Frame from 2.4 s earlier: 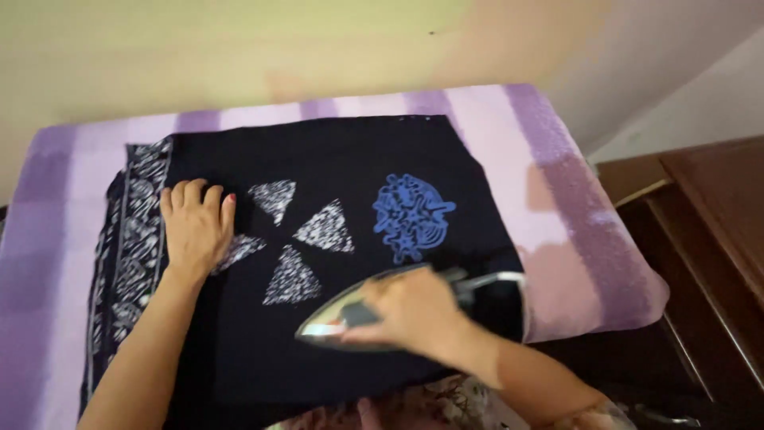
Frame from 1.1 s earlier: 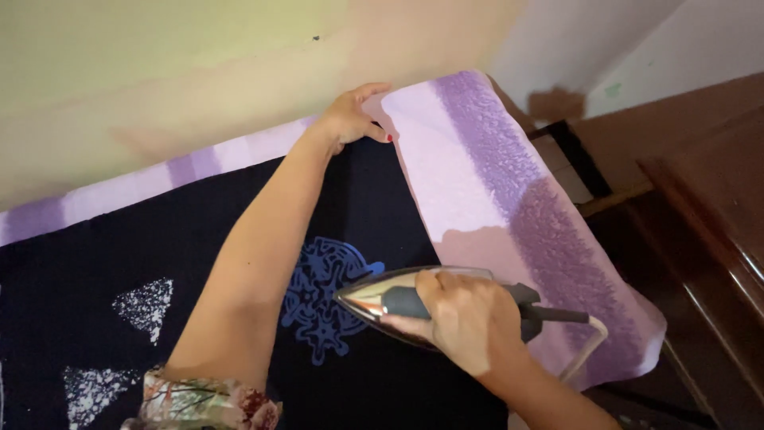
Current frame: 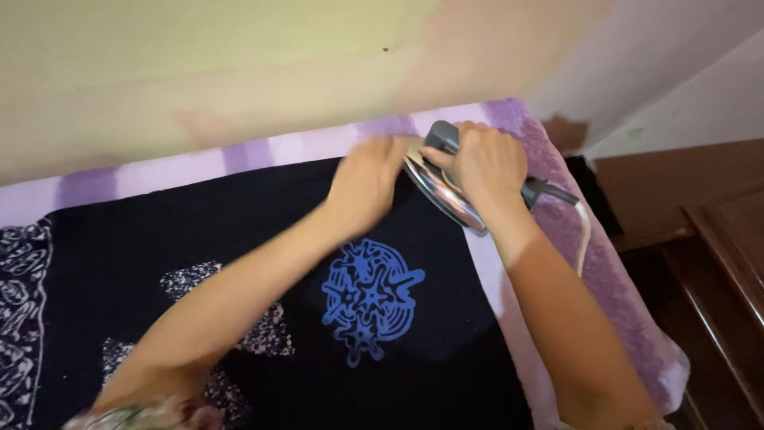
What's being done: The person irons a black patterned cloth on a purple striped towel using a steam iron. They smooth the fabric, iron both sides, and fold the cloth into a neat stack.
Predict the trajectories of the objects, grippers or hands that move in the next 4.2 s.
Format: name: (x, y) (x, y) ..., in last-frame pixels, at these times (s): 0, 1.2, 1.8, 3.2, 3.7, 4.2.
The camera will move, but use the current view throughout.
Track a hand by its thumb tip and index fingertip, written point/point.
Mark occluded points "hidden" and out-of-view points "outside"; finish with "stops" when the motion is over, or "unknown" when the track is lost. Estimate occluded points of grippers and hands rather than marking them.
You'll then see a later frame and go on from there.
steam iron: (463, 179) (405, 251) (387, 219) (348, 265) (208, 222) (187, 204)
left hand: (393, 167)/(406, 148) (288, 181)/(291, 154) (259, 170)/(265, 153) (89, 199)/(64, 191) (55, 197)/(52, 195) (81, 214)/(67, 187)
right hand: (424, 156)/(462, 142) (371, 257)/(417, 230) (358, 217)/(398, 193) (314, 272)/(355, 238) (170, 235)/(212, 196) (155, 214)/(190, 173)

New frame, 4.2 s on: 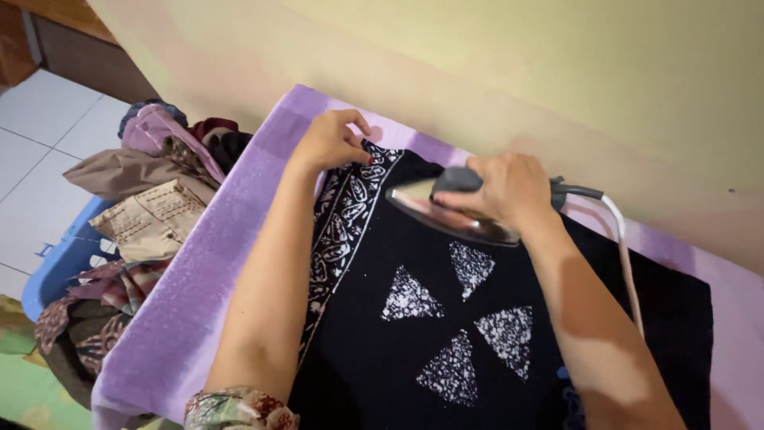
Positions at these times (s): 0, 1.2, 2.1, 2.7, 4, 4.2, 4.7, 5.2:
steam iron: (466, 205) (421, 175) (404, 220) (382, 231) (371, 226) (417, 294) (329, 233) (373, 304)
left hand: (365, 162)/(367, 137) (356, 115)/(359, 97) (348, 297)/(318, 242) (341, 336)/(302, 286) (333, 331)/(297, 286) (317, 339)/(297, 301) (303, 344)/(306, 342) (283, 355)/(290, 364)
right hand: (442, 200)/(479, 183) (392, 169)/(428, 153) (372, 197)/(414, 192) (353, 208)/(393, 196) (345, 203)/(385, 177) (394, 254)/(433, 243) (300, 199)/(341, 187) (346, 275)/(385, 256)

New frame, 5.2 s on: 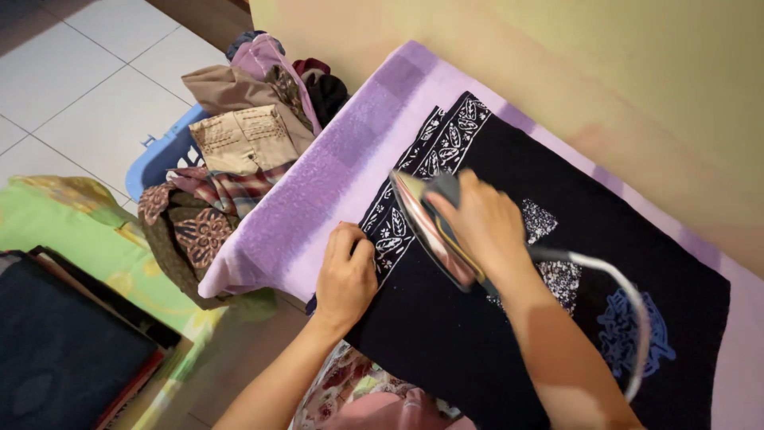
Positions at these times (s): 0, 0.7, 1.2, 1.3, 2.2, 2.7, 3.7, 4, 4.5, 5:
steam iron: (444, 229) (486, 297) (440, 166) (443, 154) (477, 164) (486, 362) (563, 159) (544, 237) (537, 421) (571, 246)
left hand: (367, 245)/(370, 255) (349, 259)/(362, 249) (437, 268)/(411, 212) (437, 271)/(410, 216) (400, 229)/(357, 179) (453, 240)/(442, 193) (462, 148)/(462, 116) (467, 144)/(461, 116) (472, 145)/(458, 108) (497, 158)/(492, 128)
right hand: (430, 197)/(463, 192) (470, 290)/(508, 276) (411, 152)/(457, 142) (416, 139)/(461, 130) (450, 161)/(470, 145) (460, 377)/(489, 346) (543, 142)/(580, 146) (522, 242)/(554, 228) (505, 423)/(543, 402) (562, 220)/(595, 228)

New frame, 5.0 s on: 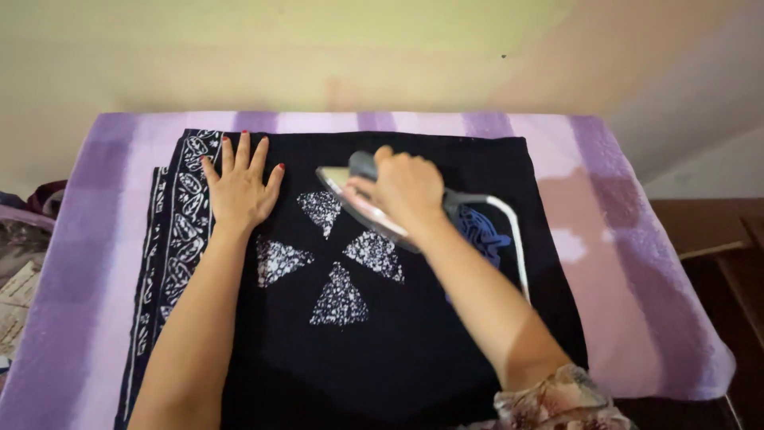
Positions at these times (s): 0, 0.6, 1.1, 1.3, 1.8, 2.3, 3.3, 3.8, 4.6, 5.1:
steam iron: (380, 201) (458, 162) (515, 335) (514, 276) (537, 146) (458, 133) (542, 202) (584, 168) stops
black patterned cloth: (356, 275) (356, 275) (356, 275) (356, 275) (356, 275) (356, 275) (356, 275) (334, 258) (344, 276) (357, 162)
left hand: (281, 166)/(264, 141) (282, 162)/(262, 133) (287, 156)/(260, 128) (346, 166)/(334, 136) (382, 170)/(369, 139) (356, 147)/(344, 120) (334, 156)/(334, 134) (232, 172)/(234, 140) (213, 191)/(212, 183) (197, 55)/(189, 34)
right hand: (353, 186)/(387, 172) (434, 167)/(456, 147) (481, 352)/(502, 316) (481, 279)/(509, 251) (504, 144)/(533, 131) (423, 144)/(445, 120) (510, 184)/(546, 182) (558, 133)/(605, 128) (482, 169)/(466, 156) (521, 62)/(513, 45)

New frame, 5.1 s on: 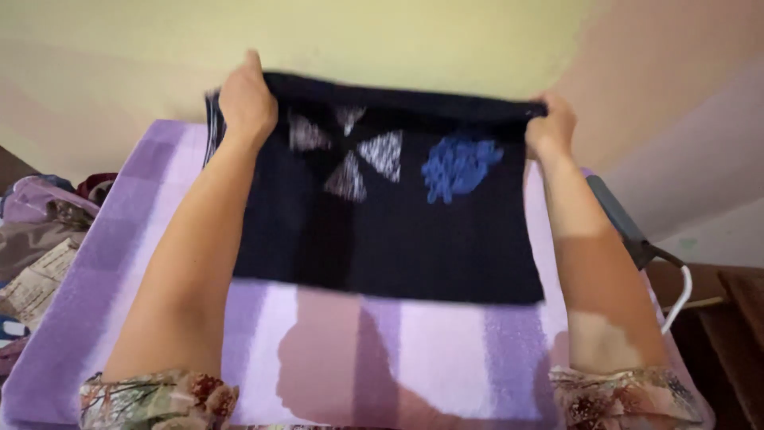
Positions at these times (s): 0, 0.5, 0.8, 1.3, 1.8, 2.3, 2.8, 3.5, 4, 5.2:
steam iron: (618, 225) (618, 225) (618, 225) (618, 225) (618, 225) (618, 225) (618, 225) (618, 225) (571, 210) (432, 276)
black patterned cloth: (380, 191) (412, 149) (378, 236) (372, 269) (382, 265) (382, 237) (369, 235) (365, 235) stops
left hand: (254, 84)/(251, 67) (245, 137)/(241, 120) (225, 298)/(253, 279) (215, 285)/(201, 260) (274, 163)/(245, 155) (260, 107)/(255, 98) (240, 192)/(220, 140) (186, 315)/(196, 298) (320, 276)/(311, 250) (298, 251)/(278, 215)
right hand: (539, 119)/(533, 104) (591, 184)/(599, 171) (572, 332)/(533, 308) (544, 308)/(539, 287) (515, 158)/(526, 165) (539, 139)/(552, 126) (490, 210)/(493, 188) (549, 331)/(567, 309) (577, 194)/(620, 183) (401, 277)/(442, 256)

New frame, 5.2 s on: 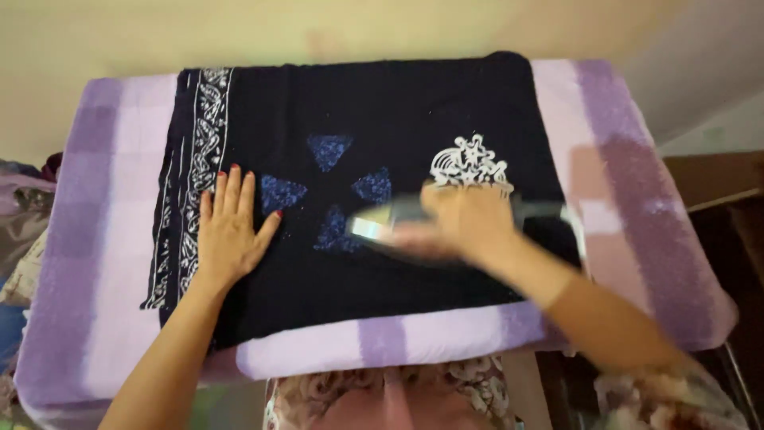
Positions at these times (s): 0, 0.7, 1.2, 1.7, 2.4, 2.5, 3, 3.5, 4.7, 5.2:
steam iron: (432, 227) (441, 230) (461, 263) (480, 258) (536, 276) (501, 299) (364, 319) (399, 322) (265, 198) (303, 202)
left hand: (281, 216)/(252, 178) (273, 220)/(246, 183) (349, 220)/(344, 189) (367, 238)/(368, 209) (372, 295)/(376, 286) (353, 296)/(356, 292) (246, 317)/(247, 318) (183, 340)/(191, 346) (183, 339)/(173, 351) (175, 338)/(169, 357)
right hand: (397, 233)/(442, 202) (418, 230)/(446, 206) (436, 275)/(465, 238) (457, 269)/(488, 234) (522, 273)/(546, 245) (486, 293)/(516, 264) (342, 319)/(379, 290) (379, 308)/(417, 287) (241, 202)/(283, 174) (280, 199)/(319, 173)

